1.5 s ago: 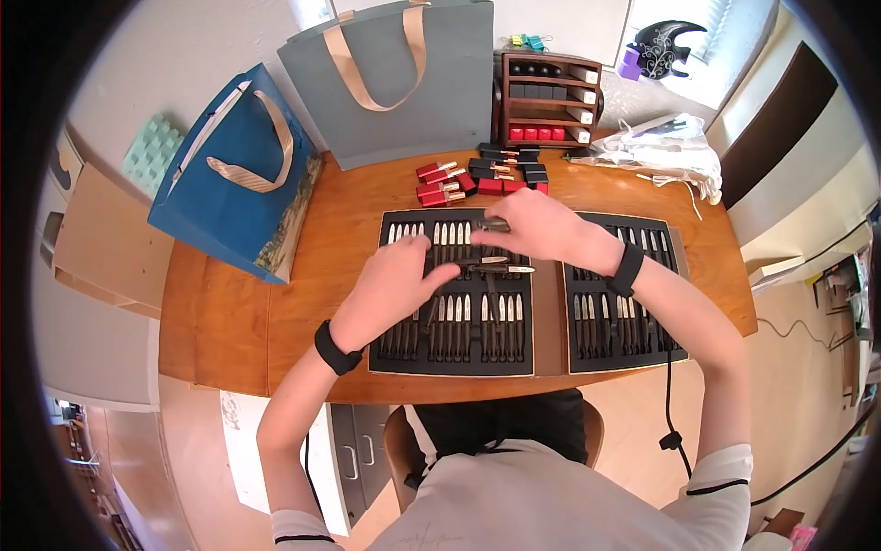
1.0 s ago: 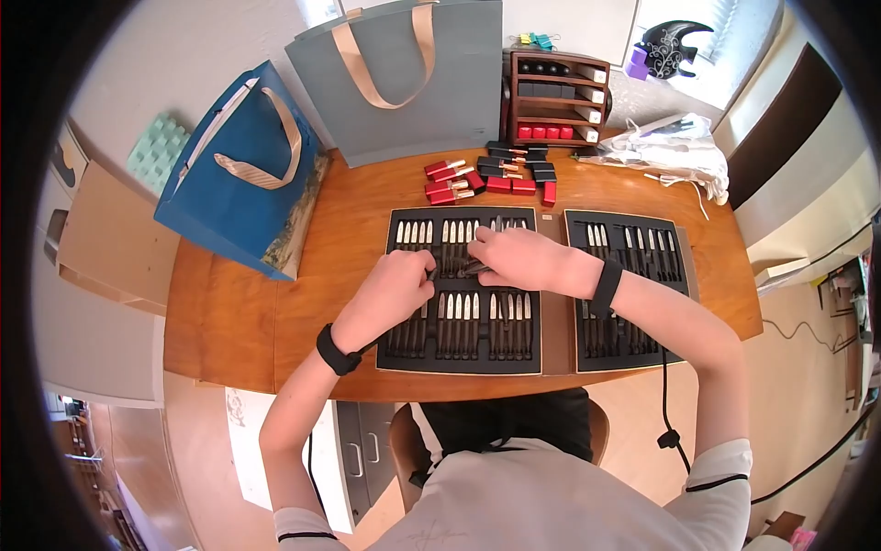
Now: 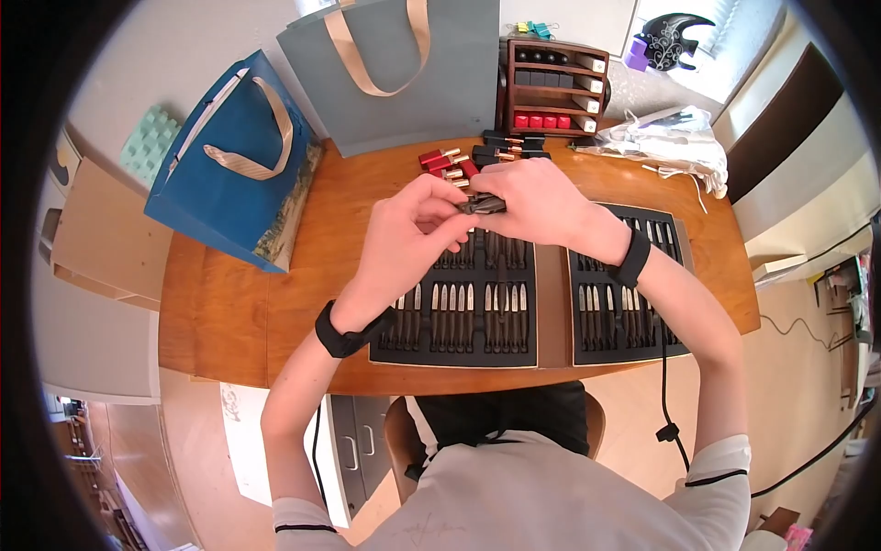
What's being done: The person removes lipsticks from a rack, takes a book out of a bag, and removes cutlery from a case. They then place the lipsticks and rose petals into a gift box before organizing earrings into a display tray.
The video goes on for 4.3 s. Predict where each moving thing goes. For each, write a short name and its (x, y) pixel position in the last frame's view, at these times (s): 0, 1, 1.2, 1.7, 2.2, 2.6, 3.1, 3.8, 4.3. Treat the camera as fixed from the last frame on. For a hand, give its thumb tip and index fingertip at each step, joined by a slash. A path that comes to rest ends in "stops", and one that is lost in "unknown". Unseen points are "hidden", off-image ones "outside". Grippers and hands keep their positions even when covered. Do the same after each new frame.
bunch of dark-handled cutlery: (485, 204) (508, 237) (504, 224) (519, 222) (528, 240) (513, 206) (499, 242) (637, 177) (627, 173)
dark-handled cutlery piece: (501, 281) (488, 291) (474, 303) (427, 309) (421, 309) hidden hidden hidden hidden
left hand: (470, 221)/(460, 200) (470, 313)/(479, 307) (461, 312)/(468, 298) (424, 322)/(427, 306) (421, 321)/(424, 307) (416, 242)/(419, 216) (464, 256)/(460, 236) (378, 261)/(375, 227) (384, 252)/(377, 214)
right hand: (477, 220)/(483, 196) (522, 241)/(503, 226) (510, 239)/(505, 215) (528, 232)/(509, 218) (541, 241)/(526, 229) (488, 237)/(499, 206) (517, 249)/(523, 229) (637, 190)/(642, 175) (634, 190)/(639, 157)

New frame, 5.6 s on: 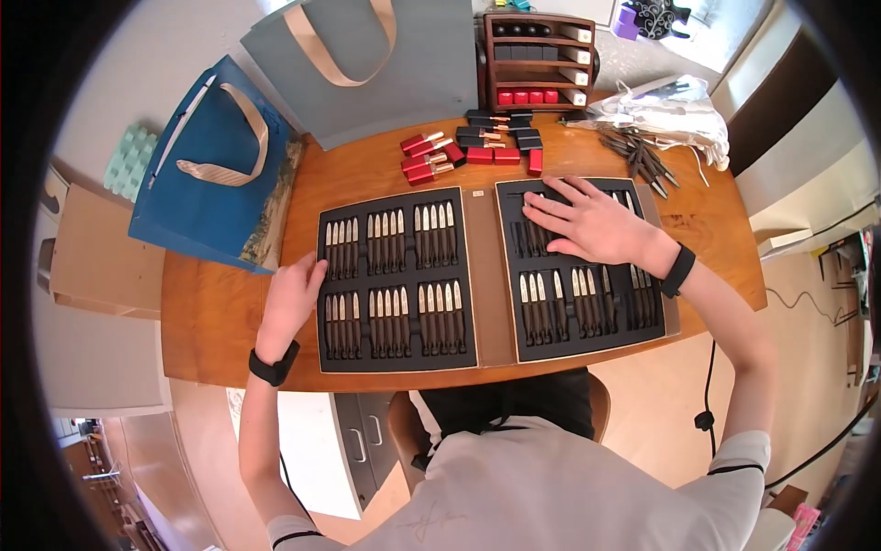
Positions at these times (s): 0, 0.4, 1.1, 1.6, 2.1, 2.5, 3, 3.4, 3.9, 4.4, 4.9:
brown cutlery case with black trays: (489, 273) (488, 274) (475, 273) (425, 257) (276, 278) (307, 280) (415, 305) (508, 290) (613, 279) (635, 259) (642, 242)
left hand: (324, 262)/(322, 268) (319, 261)/(312, 267) (289, 252)/(297, 253) (283, 211)/(301, 178) (201, 230)/(258, 213) (237, 269)/(245, 248) (329, 307)/(336, 285) (422, 281)/(434, 267) (541, 362)/(566, 266) (565, 354)/(601, 259) (589, 340)/(611, 242)
right hand: (550, 249)/(529, 209) (574, 232)/(561, 210) (634, 224)/(643, 243) (528, 121)/(518, 150) (255, 151)/(254, 225) (336, 294)/(334, 271) (480, 253)/(523, 281) (582, 240)/(604, 276) (678, 232)/(683, 261) (692, 215)/(706, 247) (670, 207)/(691, 203)

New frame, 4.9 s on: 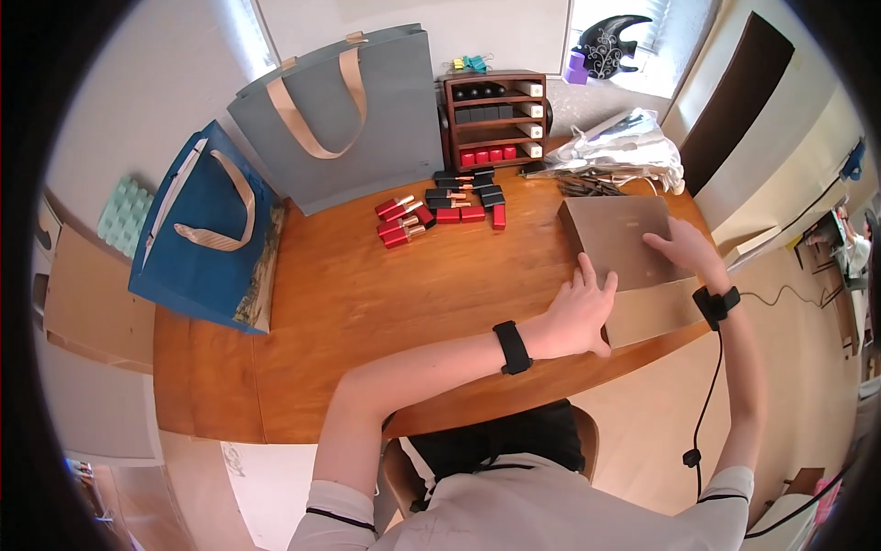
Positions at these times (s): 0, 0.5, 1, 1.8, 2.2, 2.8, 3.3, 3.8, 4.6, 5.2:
blue paper bag: (209, 231) (209, 231) (217, 233) (310, 244) (349, 288) (357, 283) (368, 302) (376, 304) (378, 301) (416, 316)
black gift box with red ribbon: hidden hidden hidden (248, 304) (259, 317) (277, 338) hidden hidden hidden (464, 392)
left hand: (600, 356)/(606, 271) (443, 312)/(417, 263) (171, 268)/(144, 260) (255, 382)/(239, 394) (317, 426)/(310, 439) (286, 404)/(251, 351) (331, 406)/(347, 319) (380, 408)/(416, 350) (356, 428)/(400, 399) (409, 431)/(427, 374)
right hand: (647, 235)/(662, 229) (501, 290)/(505, 225) (456, 306)/(453, 247) (409, 267)/(404, 223) (377, 278)/(369, 263) (384, 307)/(295, 219) (413, 307)/(348, 262) (488, 381)/(433, 364) (386, 349)/(352, 337) (464, 371)/(429, 374)

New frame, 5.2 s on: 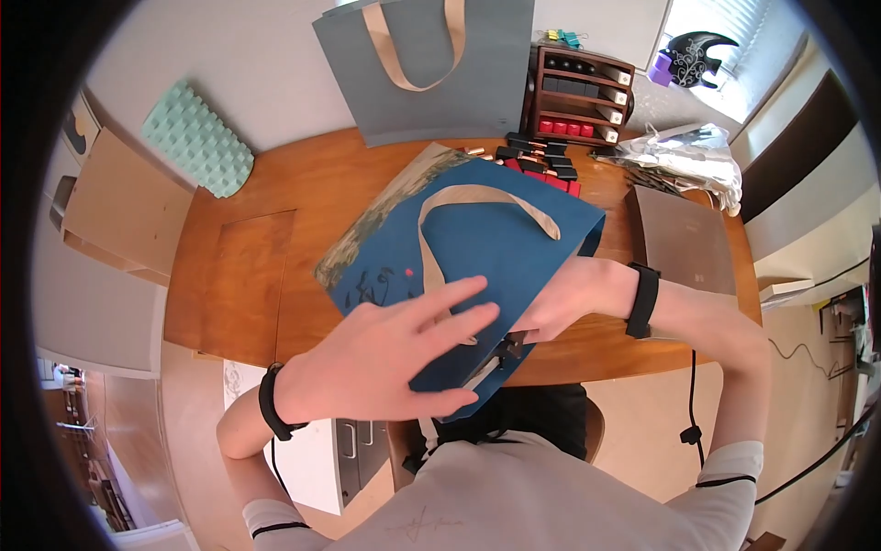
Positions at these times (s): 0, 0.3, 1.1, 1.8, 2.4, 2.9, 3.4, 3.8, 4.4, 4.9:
blue paper bag: (461, 269) (460, 286) (387, 271) (393, 253) (401, 248) (404, 245) (413, 242) stops
black gift box with red ribbon: (512, 347) (512, 364) (423, 332) (431, 306) (484, 288) (499, 289) (514, 274) stops
left hand: (452, 375)/(489, 316) (373, 245)/(359, 227) (264, 299)/(271, 259) (269, 251)/(281, 226) (290, 277)/(299, 239) (282, 281)/(297, 253) (328, 254)/(312, 217) (340, 299)/(318, 217) (352, 282)/(322, 207) (348, 271)/(323, 209)
right hand: (512, 328)/(477, 323) (505, 336)/(471, 335) (430, 318)/(405, 314) (478, 305)/(427, 322) (520, 315)/(464, 285) (512, 285)/(489, 273) (513, 280)/(493, 233) (495, 309)/(468, 235) (491, 305)/(450, 245) (520, 285)/(501, 223)

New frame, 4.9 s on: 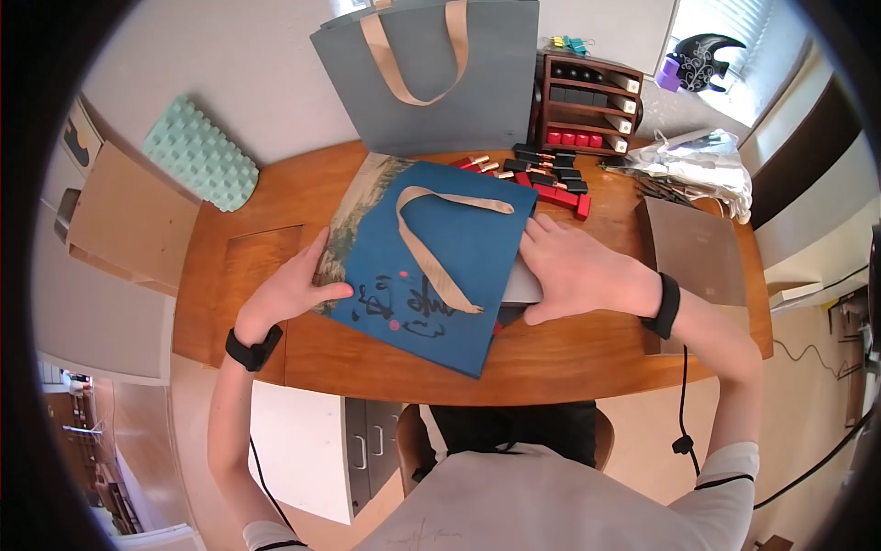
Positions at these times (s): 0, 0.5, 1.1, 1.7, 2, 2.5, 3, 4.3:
black gift box with red ribbon: (509, 315) (509, 315) (509, 315) (538, 294) (532, 300) (524, 305) hidden (511, 345)
long gray box: (523, 280) (599, 256) (684, 237) stops
left hand: (355, 292)/(328, 227) (356, 286)/(328, 224) (361, 293)/(330, 225) (357, 359)/(332, 256) (362, 354)/(331, 257) (360, 354)/(333, 260) (349, 339)/(332, 262) (452, 399)/(481, 403)
right hand: (529, 305)/(510, 242) (647, 299)/(642, 239) (710, 280)/(721, 237) (544, 293)/(540, 275) (503, 271)/(515, 273) (508, 267)/(502, 279) (473, 282)/(471, 282) (502, 254)/(493, 262)

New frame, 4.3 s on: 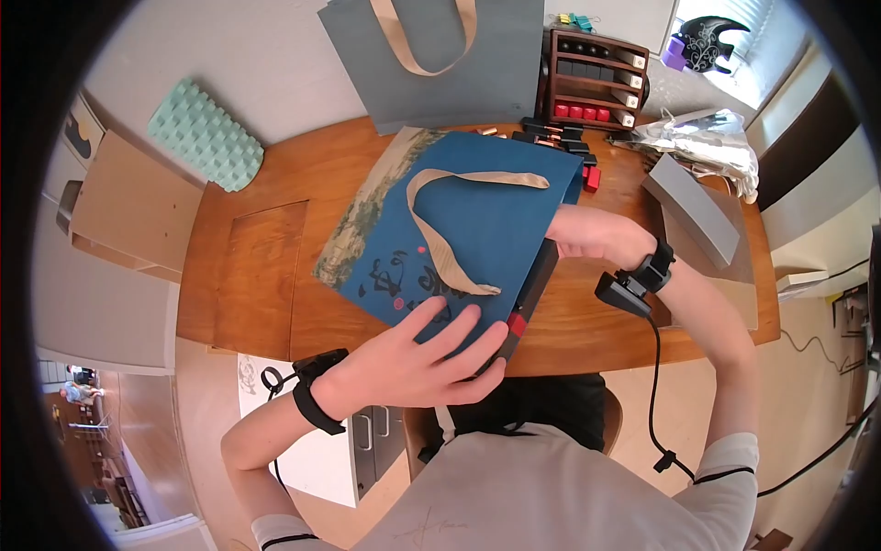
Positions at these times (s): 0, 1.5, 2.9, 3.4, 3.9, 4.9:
blue paper bag: (443, 241) (304, 138) (283, 122) stops
black gift box with red ribbon: (526, 303) (556, 276) (510, 267) (492, 278) (503, 281) (450, 251)
long gray box: (692, 208) (692, 208) (692, 208) (692, 208) (692, 208) (662, 220)
left hand: (464, 366)/(494, 368) (211, 181)/(207, 173) (247, 129)/(199, 129) (268, 148)/(221, 114) (450, 339)/(479, 243) unknown
right hand: (513, 220)/(503, 230) (609, 237)/(579, 231) (540, 251)/(547, 225) (517, 259)/(526, 232) (611, 213)/(612, 153) (657, 237)/(646, 173)

